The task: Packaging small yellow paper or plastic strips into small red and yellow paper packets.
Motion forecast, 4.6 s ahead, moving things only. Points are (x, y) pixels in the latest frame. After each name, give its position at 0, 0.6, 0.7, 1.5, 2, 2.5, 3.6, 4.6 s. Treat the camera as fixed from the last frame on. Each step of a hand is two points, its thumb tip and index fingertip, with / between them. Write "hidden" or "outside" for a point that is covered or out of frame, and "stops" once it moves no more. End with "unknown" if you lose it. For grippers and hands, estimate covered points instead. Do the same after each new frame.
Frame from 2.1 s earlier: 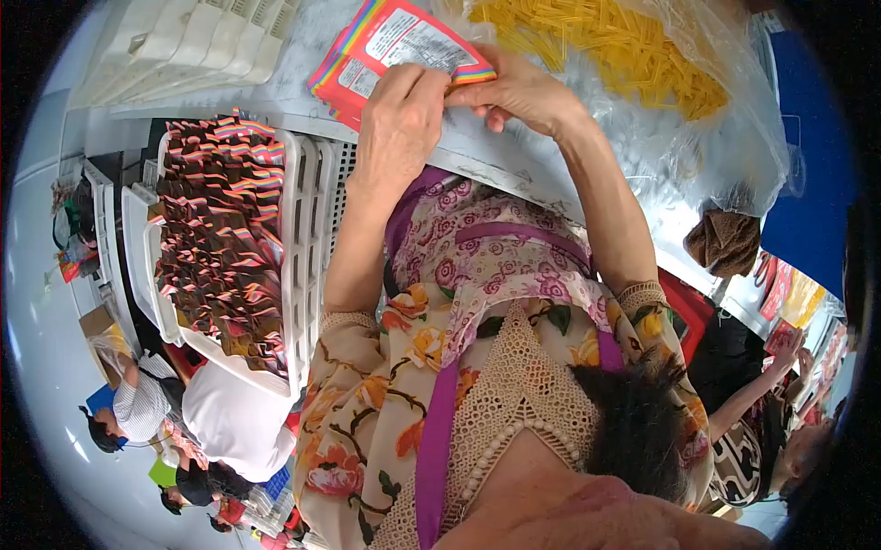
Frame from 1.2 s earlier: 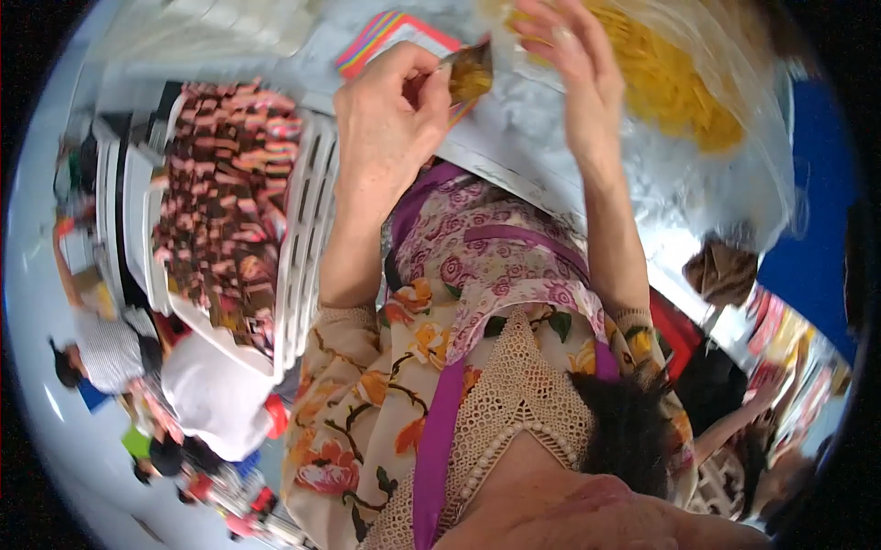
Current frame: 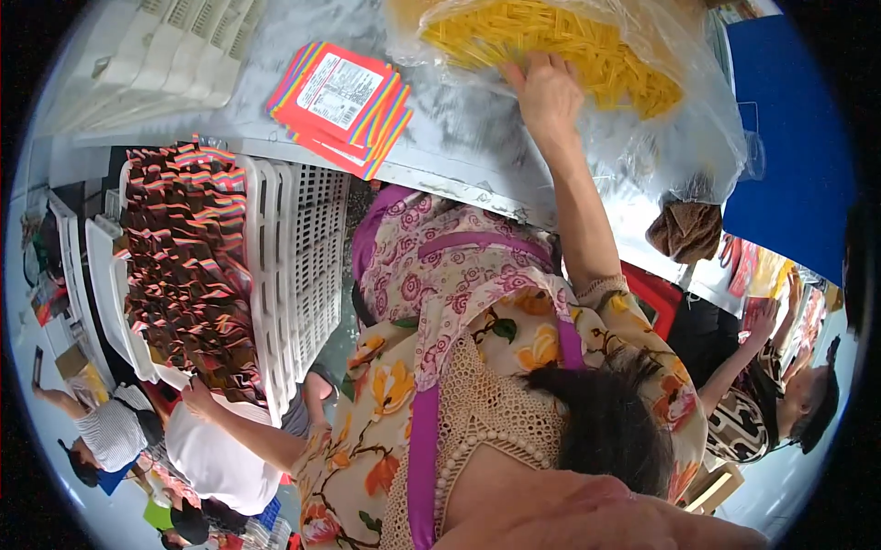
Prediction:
bundle of yellow strips: hidden hidden hidden hidden (541, 47) (523, 60) (504, 86) (437, 72)
left hand: (188, 376)/(184, 380) (196, 277)/(191, 269) (206, 262)/(202, 252) (492, 40)/(493, 49) (441, 46)/(491, 49) (455, 64)/(480, 63) (479, 80)/(481, 69) (412, 113)/(423, 102)
right hand: (508, 66)/(528, 64) (456, 78)/(474, 59) (471, 77)/(474, 62) (462, 104)/(466, 97) (517, 42)/(507, 27) (499, 58)/(518, 26) (485, 94)/(482, 85) (460, 80)/(455, 66)

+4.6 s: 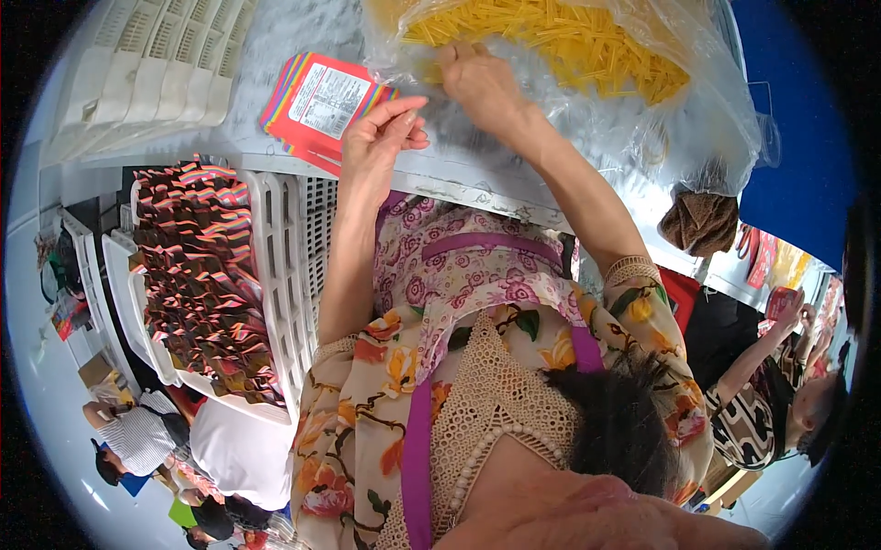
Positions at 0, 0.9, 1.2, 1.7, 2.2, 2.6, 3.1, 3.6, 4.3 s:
bundle of yellow strips: (435, 69) (491, 109) (488, 104) (517, 121) (510, 138) (507, 138) (506, 143) (505, 144) (515, 148)
left hand: (410, 114)/(421, 102) (504, 95)/(491, 62) (437, 80)/(479, 71) (458, 112)/(452, 79) (483, 135)/(494, 114) (485, 143)/(500, 118) (486, 143)/(501, 124) (483, 143)/(497, 125) (511, 164)/(529, 125)
right hand: (460, 75)/(453, 61) (463, 113)/(463, 116) (456, 106)/(466, 92) (482, 126)/(474, 114) (472, 142)/(461, 122) (475, 146)/(464, 121) (473, 151)/(466, 129) (474, 154)/(465, 130) (475, 144)/(463, 125)

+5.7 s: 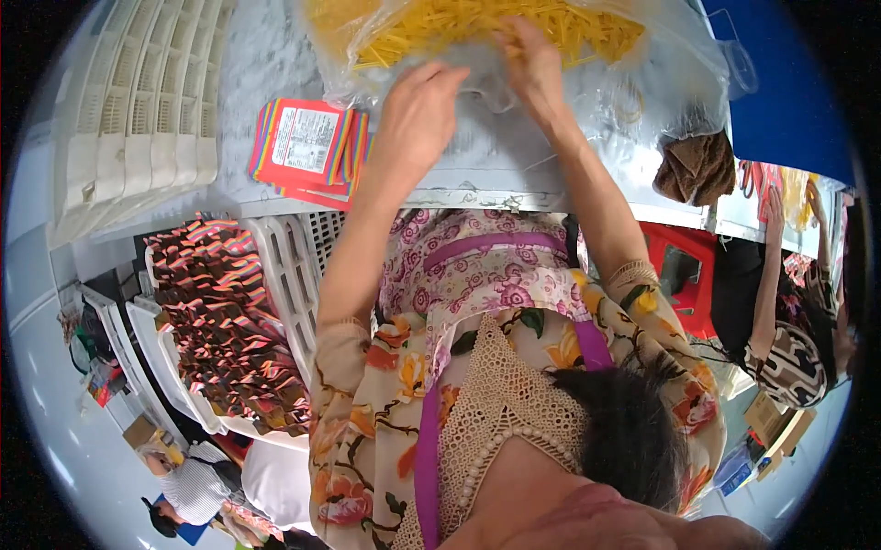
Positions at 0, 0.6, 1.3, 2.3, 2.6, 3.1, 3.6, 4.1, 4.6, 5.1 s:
bundle of yellow strips: (508, 47) (522, 85) (544, 86) (485, 77) (473, 84) (465, 107) (451, 142) (446, 147) stops
left hand: (448, 89)/(461, 70) (422, 3)/outside outside (387, 151)/(373, 131) (452, 132)/(458, 123) (442, 137)/(452, 126) (404, 165)/(386, 136) (431, 159)/(420, 142) (429, 161)/(422, 147) (445, 162)/(444, 136)
right hand: (498, 36)/(497, 21) (513, 87)/(517, 76) (530, 85)/(525, 74) (486, 64)/(461, 69) (456, 82)/(431, 85) (433, 125)/(426, 123) (426, 158)/(413, 149) (425, 166)/(411, 153) (426, 165)/(413, 150) (429, 164)/(416, 146)

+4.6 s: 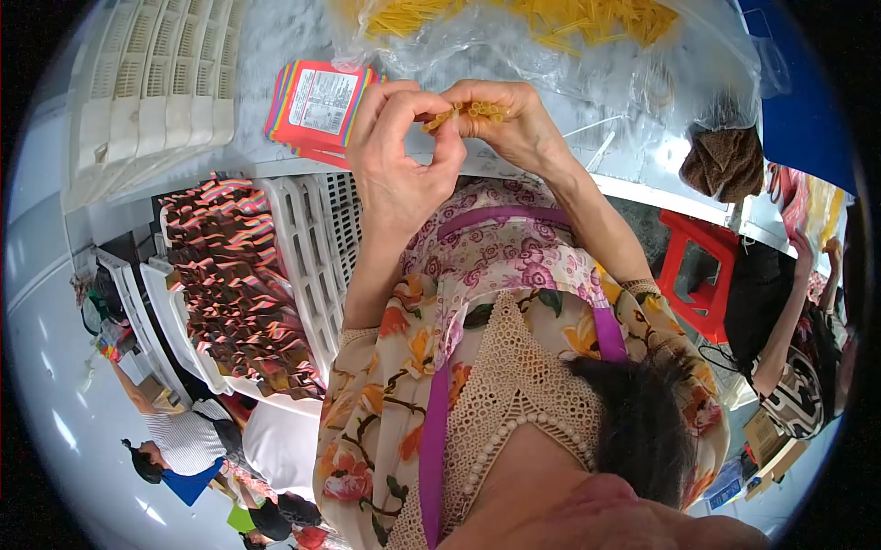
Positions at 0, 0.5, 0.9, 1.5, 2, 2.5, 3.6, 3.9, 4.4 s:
red packet with rainbow stripes: (321, 102) (321, 102) (321, 102) (345, 121) (341, 112) (308, 89) (275, 155) (209, 281) hidden
bundle of yellow strips: (468, 113) (471, 113) (482, 91) (408, 120) (362, 105) (369, 101) hidden hidden hidden
left hand: (447, 122)/(439, 107) (464, 125)/(463, 97) (377, 119)/(368, 100) (332, 123)/(332, 119) (338, 107)/(337, 110) (343, 114)/(341, 110) (281, 150)/(279, 153) (190, 286)/(190, 284) (215, 297)/(220, 299)
right hand: (444, 127)/(431, 111) (447, 126)/(435, 107) (461, 109)/(445, 90) (401, 133)/(393, 122) (360, 119)/(370, 101) (366, 138)/(373, 134) (337, 34)/outside (471, 8)/outside (576, 22)/outside

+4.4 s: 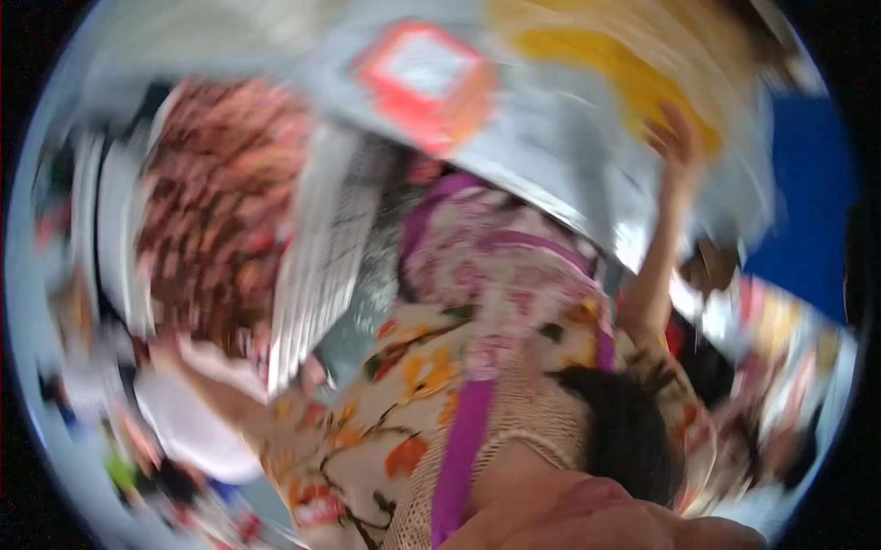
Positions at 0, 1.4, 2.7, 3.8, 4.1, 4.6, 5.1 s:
bundle of yellow strips: hidden hidden (650, 103) (618, 143) (617, 145) (614, 145) (600, 147)
left hand: (191, 192)/(193, 198) (670, 23)/outside (645, 80)/(655, 72) (602, 144)/(618, 122) (602, 143)/(614, 124) (604, 143)/(616, 128) (630, 162)/(649, 139)
right hand: (672, 139)/(676, 114) (644, 74)/(658, 75) (640, 94)/(626, 94) (600, 142)/(592, 121) (599, 147)/(592, 122) (598, 148)/(589, 122) (590, 141)/(588, 121)

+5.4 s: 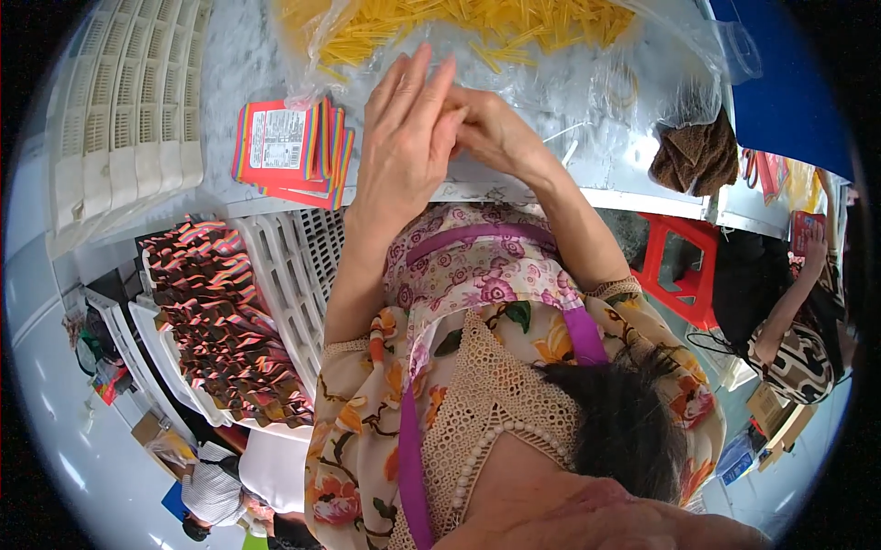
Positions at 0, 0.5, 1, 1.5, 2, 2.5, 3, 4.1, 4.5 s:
red packet with rainbow stripes: (277, 140) (277, 140) (291, 126) (295, 143) (256, 133) (266, 139) (267, 132) (235, 429) hidden
bundle of yellow strips: (472, 86) (514, 56) (532, 27) (294, 126) (309, 125) (304, 148) hidden hidden hidden
left hand: (446, 108)/(445, 66) (311, 152)/(294, 136) (283, 141)/(278, 144) (282, 132)/(287, 132) (284, 146)/(283, 144) (275, 142)/(269, 140) (292, 145)/(287, 139) (230, 443)/(235, 444) (237, 373)/(235, 380)
right hand: (438, 117)/(428, 107) (531, 69)/(521, 48) (518, 42)/(512, 41) (296, 143)/(292, 130) (311, 150)/(315, 155) (313, 191)/(327, 176) (288, 147)/(296, 110) (544, 8)/outside (563, 44)/(557, 24)

